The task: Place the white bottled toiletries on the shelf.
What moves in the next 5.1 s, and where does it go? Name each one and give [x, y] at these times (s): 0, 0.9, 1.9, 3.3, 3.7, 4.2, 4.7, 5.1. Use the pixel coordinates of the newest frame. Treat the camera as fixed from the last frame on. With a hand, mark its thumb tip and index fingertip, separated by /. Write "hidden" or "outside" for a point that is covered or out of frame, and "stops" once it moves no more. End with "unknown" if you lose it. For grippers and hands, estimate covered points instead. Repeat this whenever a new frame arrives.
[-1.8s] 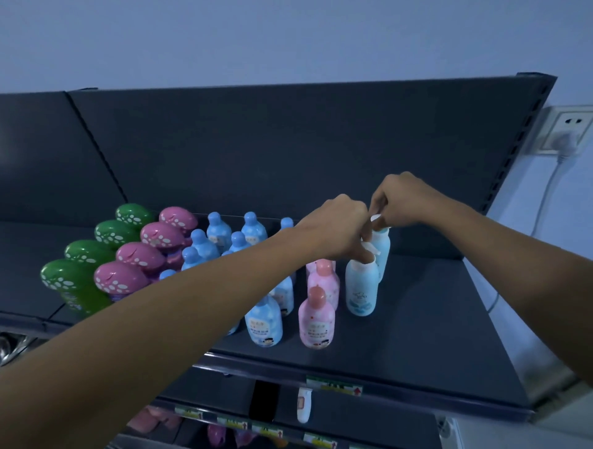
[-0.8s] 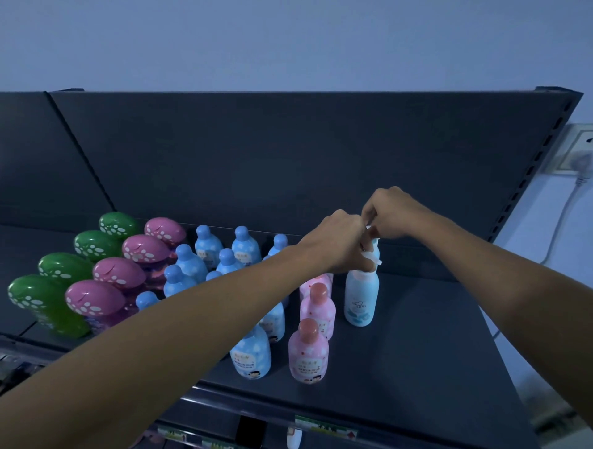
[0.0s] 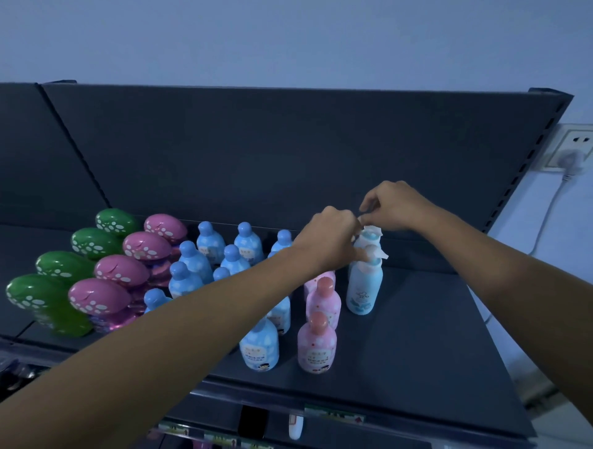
left hand: [373, 254]/[353, 250] [124, 309]/[131, 297] outside outside outside outside/[77, 435] [75, 441]/[88, 397] [188, 434]/[187, 397]
right hand: [359, 219]/[361, 214] [161, 311]/[163, 303] outside outside outside outside outside/[131, 430] [260, 434]/[252, 406]

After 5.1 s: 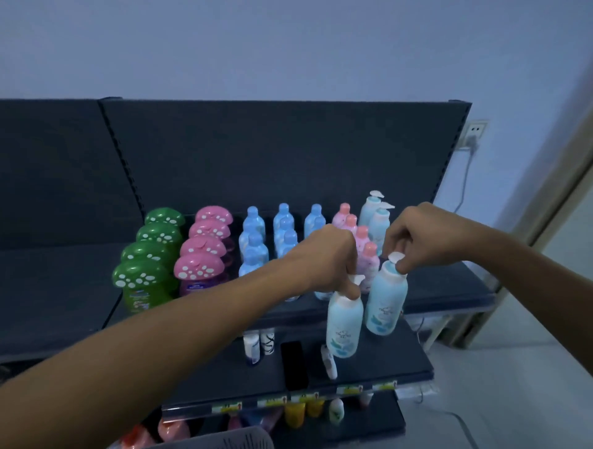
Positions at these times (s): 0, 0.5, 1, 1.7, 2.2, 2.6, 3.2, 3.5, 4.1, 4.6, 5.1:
pale blue-white pump bottle: [386, 297] [423, 251] [411, 232] [400, 230] [398, 229] [393, 233] stops
pale blue-white pump bottle: [345, 321] [406, 281] [406, 265] [402, 263] [400, 262] [401, 260] [397, 264] stops
left hand: [353, 289]/[339, 278] [420, 250]/[409, 240] [423, 236]/[411, 231] [417, 233]/[407, 229] [417, 231]/[407, 227] [416, 235]/[395, 230] [315, 249]/[313, 245] [261, 318]/[261, 309] outside outside outside
right hand: [399, 268]/[387, 260] [434, 227]/[421, 219] [417, 218]/[408, 210] [402, 221]/[396, 213] [402, 222]/[396, 214] [402, 218]/[396, 207] [361, 234]/[356, 228] [304, 310]/[303, 300] outside/[251, 448] outside outside

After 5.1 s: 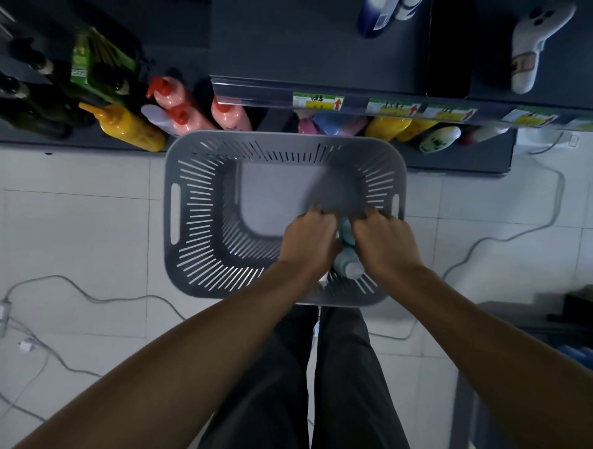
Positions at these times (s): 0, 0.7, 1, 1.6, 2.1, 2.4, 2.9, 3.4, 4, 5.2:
pale blue-white pump bottle: [347, 231] [382, 215] [487, 183] hidden hidden hidden hidden hidden hidden hidden
pale blue-white pump bottle: hidden [335, 239] [370, 219] hidden hidden hidden hidden hidden hidden hidden
left hand: [335, 234]/[330, 225] [335, 216]/[335, 186] [411, 174]/[406, 116] unknown
right hand: [363, 232]/[361, 228] [403, 216]/[403, 195] [555, 164]/[552, 136] unknown

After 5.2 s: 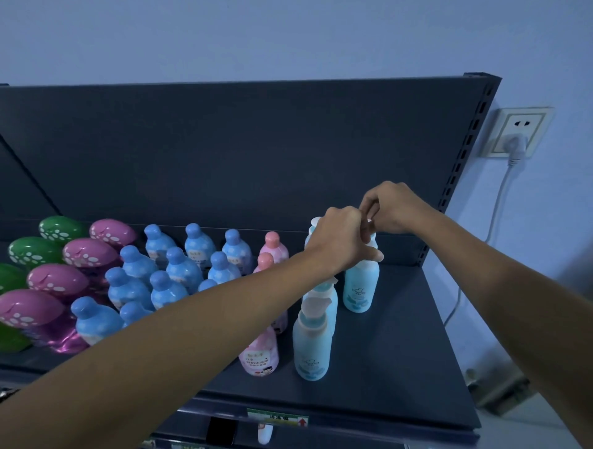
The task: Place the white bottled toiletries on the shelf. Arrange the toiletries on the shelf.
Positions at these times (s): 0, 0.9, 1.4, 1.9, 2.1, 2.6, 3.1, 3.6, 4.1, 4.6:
pale blue-white pump bottle: [360, 282] [341, 284] stops
left hand: [380, 255]/[360, 243] [184, 262]/[191, 255] [25, 376]/[46, 362] outside outside outside outside outside outside outside
right hand: [365, 230]/[362, 221] [245, 257]/[249, 243] [77, 390]/[91, 366] outside outside outside outside outside outside outside

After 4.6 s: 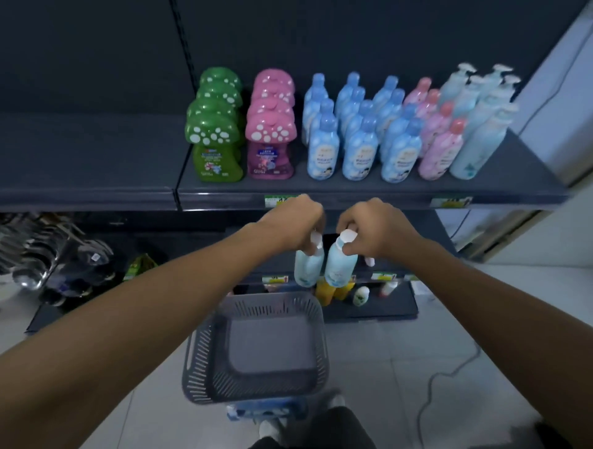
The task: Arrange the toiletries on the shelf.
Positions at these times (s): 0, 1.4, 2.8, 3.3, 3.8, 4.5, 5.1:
pale blue-white pump bottle: [340, 261] [591, 163] [564, 105] [543, 105] [539, 102] [516, 110] [516, 110]
pale blue-white pump bottle: [309, 263] [525, 188] [532, 143] [522, 147] [522, 147] [515, 152] [515, 152]
left hand: [315, 252]/[318, 230] [530, 156]/[535, 144] [556, 112]/[553, 103] [549, 115]/[551, 106] [557, 116]/[556, 100] [500, 71]/[496, 68] [324, 75]/[324, 75]
right hand: [347, 248]/[340, 235] [585, 140]/[573, 123] [548, 100]/[572, 89] [539, 98]/[531, 90] [536, 100]/[529, 88] [525, 69]/[512, 61] [361, 84]/[352, 74]

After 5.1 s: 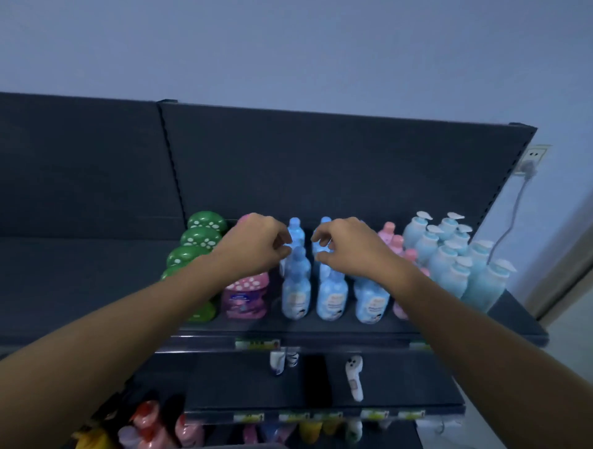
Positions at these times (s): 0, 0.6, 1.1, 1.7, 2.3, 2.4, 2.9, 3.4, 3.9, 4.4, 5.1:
green mushroom-cap bottle: [186, 257] [186, 257] hidden hidden [194, 260] [195, 260] [200, 259] [194, 259] stops
left hand: [286, 247]/[287, 243] [194, 278]/[199, 262] [186, 286]/[200, 261] [189, 282]/[198, 257] [191, 258]/[205, 243] [192, 257]/[206, 242] [196, 256]/[209, 240] [201, 233]/[210, 222] [200, 236]/[212, 224] [205, 212]/[211, 203] [211, 221]/[218, 208]
right hand: [320, 253]/[313, 241] [227, 282]/[232, 256] [231, 286]/[229, 259] [224, 278]/[231, 258] [239, 259]/[234, 242] [240, 260]/[236, 243] [242, 258]/[237, 242] [245, 237]/[238, 224] [245, 239]/[238, 227] [254, 220]/[244, 211] [254, 224]/[243, 209]

